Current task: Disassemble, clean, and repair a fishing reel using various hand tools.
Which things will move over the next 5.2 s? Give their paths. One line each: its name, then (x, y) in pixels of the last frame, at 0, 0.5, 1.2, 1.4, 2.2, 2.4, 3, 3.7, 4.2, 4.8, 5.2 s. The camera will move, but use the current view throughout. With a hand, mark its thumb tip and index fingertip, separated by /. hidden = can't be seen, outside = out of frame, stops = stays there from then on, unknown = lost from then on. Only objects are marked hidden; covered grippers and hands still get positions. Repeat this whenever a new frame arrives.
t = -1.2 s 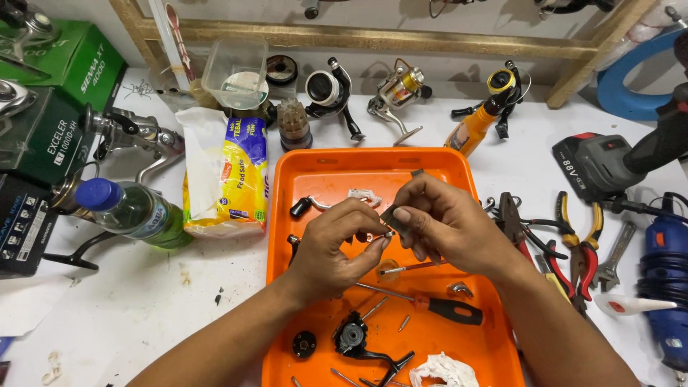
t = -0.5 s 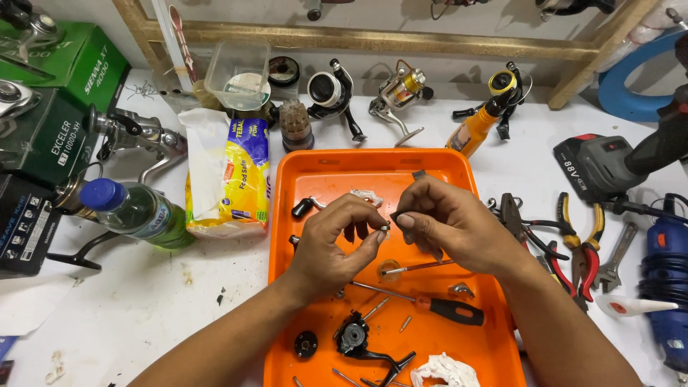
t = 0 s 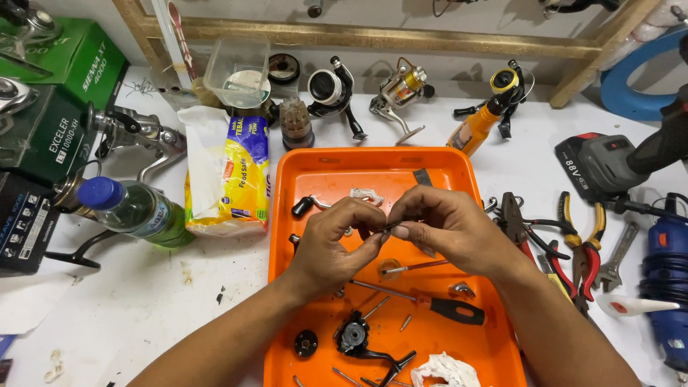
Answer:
small dark piece of sandpaper: (390, 226) (387, 220) (386, 231) (384, 227) hidden hidden (250, 171) (398, 199) (399, 213) (401, 212) (397, 201)
tiny silver metal reel part: (384, 231) hidden hidden hidden hidden hidden hidden hidden (387, 226) (391, 229) (387, 218)
left hand: (382, 234)/(386, 225) (381, 233)/(384, 228) (390, 242)/(390, 239) (390, 237)/(383, 236) (368, 220)/(385, 188) (620, 336)/(617, 300) outside (390, 226)/(401, 197) (387, 226)/(386, 212) (392, 229)/(389, 224) (384, 222)/(385, 209)
right hand: (396, 229)/(391, 222) (389, 232)/(390, 219) (387, 247)/(392, 241) (385, 241)/(390, 237) (364, 185)/(357, 175) (262, 174)/(276, 178) (252, 174)/(273, 169) (387, 217)/(382, 205) (391, 227)/(378, 216) (397, 230)/(392, 225) (404, 216)/(394, 204)

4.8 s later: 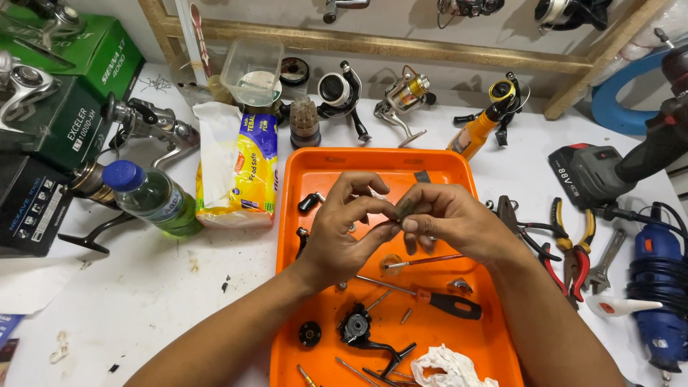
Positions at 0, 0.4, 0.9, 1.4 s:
small dark piece of sandpaper: (405, 207) (402, 196) (392, 208) (387, 215)
right hand: (401, 223)/(396, 219) (408, 210)/(399, 199) (397, 220)/(394, 216) (394, 226)/(389, 231)

